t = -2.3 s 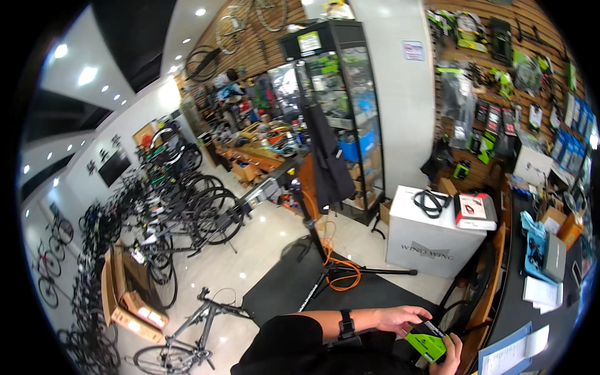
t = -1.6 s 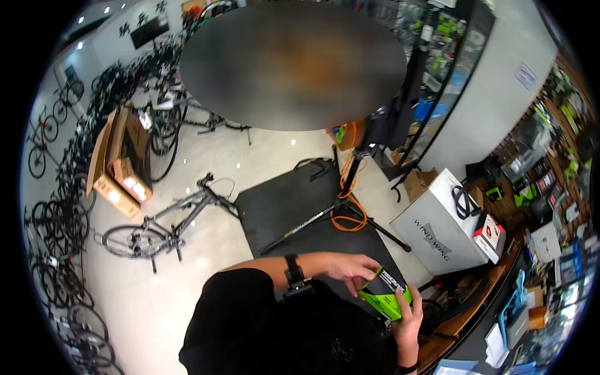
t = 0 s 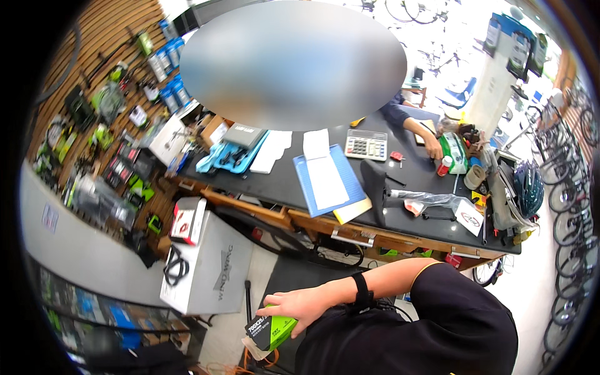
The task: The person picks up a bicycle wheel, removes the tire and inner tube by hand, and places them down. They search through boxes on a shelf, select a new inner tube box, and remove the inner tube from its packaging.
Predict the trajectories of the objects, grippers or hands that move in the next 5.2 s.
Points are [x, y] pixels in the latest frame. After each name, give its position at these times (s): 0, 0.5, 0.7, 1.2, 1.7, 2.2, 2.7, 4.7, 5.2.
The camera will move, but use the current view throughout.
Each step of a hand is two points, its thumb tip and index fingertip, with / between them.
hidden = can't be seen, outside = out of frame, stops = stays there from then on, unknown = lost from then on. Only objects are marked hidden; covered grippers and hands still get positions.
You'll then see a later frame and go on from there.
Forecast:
green and black inner tube box: [271, 329] [279, 280] [272, 276] [238, 261] [298, 273] [341, 263] outside [273, 174] [273, 174]
black rubber inner tube: hidden hidden hidden hidden hidden hidden [355, 266] [257, 197] [269, 193]
right hand: [298, 333]/[258, 311] [304, 289]/[277, 254] [296, 287]/[270, 251] [252, 281]/[242, 240] [294, 297]/[300, 258] [339, 303]/[368, 281] outside [270, 210]/[275, 201] [333, 272]/[342, 263]

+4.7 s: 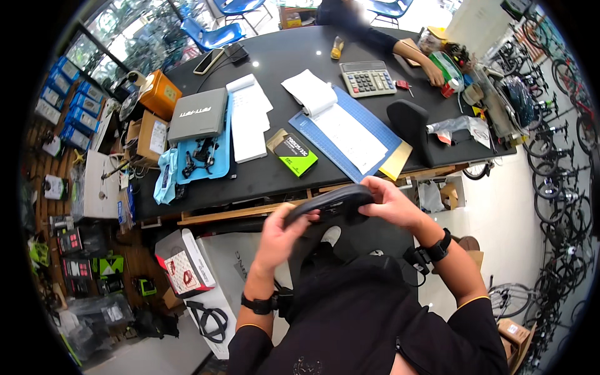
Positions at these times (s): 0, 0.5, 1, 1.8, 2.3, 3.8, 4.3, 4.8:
black rubber inner tube: [330, 203] [338, 188] [337, 201] [427, 240] [434, 212] [461, 259] [459, 246] [462, 237]
left hand: [305, 217]/[307, 212] [202, 157]/[209, 157] [104, 170]/[111, 165] [422, 234]/[417, 238] [431, 216]/[421, 233] [458, 253]/[450, 254] [455, 239]/[443, 244] [460, 236]/[450, 247]
right hand: [360, 211]/[355, 195] [432, 234]/[435, 221] [461, 231]/[465, 224] [444, 209]/[458, 210] [440, 221]/[436, 218] [466, 273]/[456, 281] [464, 266]/[461, 264] [462, 257]/[461, 250]

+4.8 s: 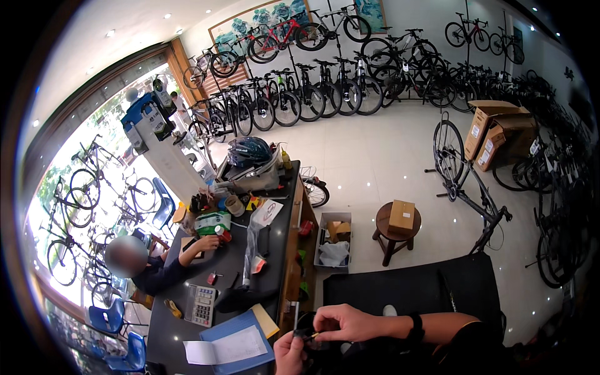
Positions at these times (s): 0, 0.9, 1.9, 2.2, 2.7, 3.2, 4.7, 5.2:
black rubber inner tube: [303, 330] hidden [366, 350] outside outside [352, 373] [525, 177] [554, 162]
left hand: [302, 332]/[311, 341] [337, 270]/[342, 267] [353, 355]/[363, 360] outside outside outside [515, 160]/[525, 160] [551, 127]/[559, 131]
right hand: [318, 338]/[317, 330] [358, 267]/[355, 269] [342, 299]/[344, 299] [297, 326]/[295, 325] [263, 336]/[257, 324] [357, 372]/[359, 369] [477, 350]/[477, 351] [462, 334]/[460, 335]

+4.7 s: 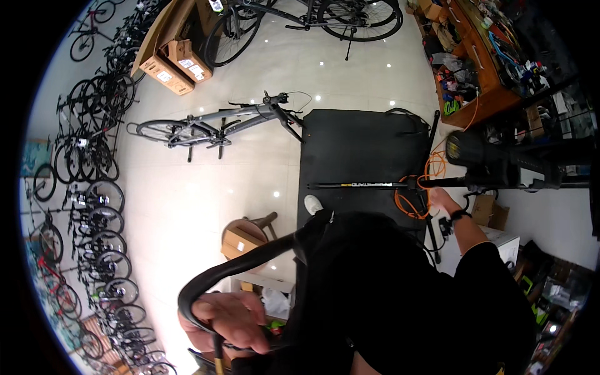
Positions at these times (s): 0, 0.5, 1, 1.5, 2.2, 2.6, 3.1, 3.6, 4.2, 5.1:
black rubber inner tube: [246, 262] [240, 24] outside outside outside [421, 1] [427, 7] [440, 4] [456, 16] [469, 22]
black floor pump hose: hidden hidden hidden hidden [447, 70] [447, 70] [439, 47] [455, 42] [472, 37] [481, 33]
left hand: [216, 345]/[207, 308] [120, 12]/outside unknown
right hand: [430, 203]/[431, 201] [406, 229]/[405, 229] [389, 198]/[386, 200] [378, 189]/[376, 188] [444, 74]/[444, 76] [445, 79]/[445, 83] [438, 52]/[435, 51] [453, 40]/[451, 41] [468, 35]/[466, 42] [476, 31]/[473, 33]

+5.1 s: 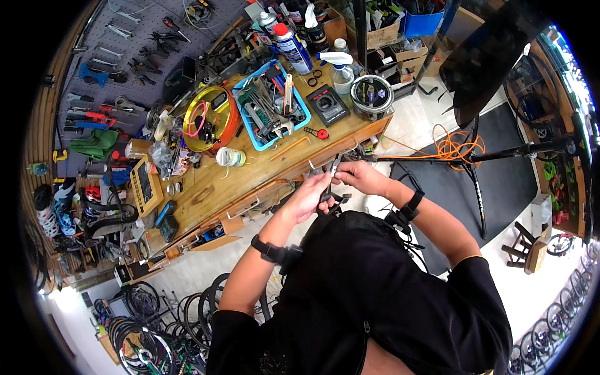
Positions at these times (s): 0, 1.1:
black rubber inner tube: [330, 198] [316, 210]
black floor pump hose: [337, 166] [342, 182]
left hand: [331, 178]/[339, 183] [319, 200]/[317, 217]
right hand: [337, 177]/[339, 179] [325, 203]/[327, 207]

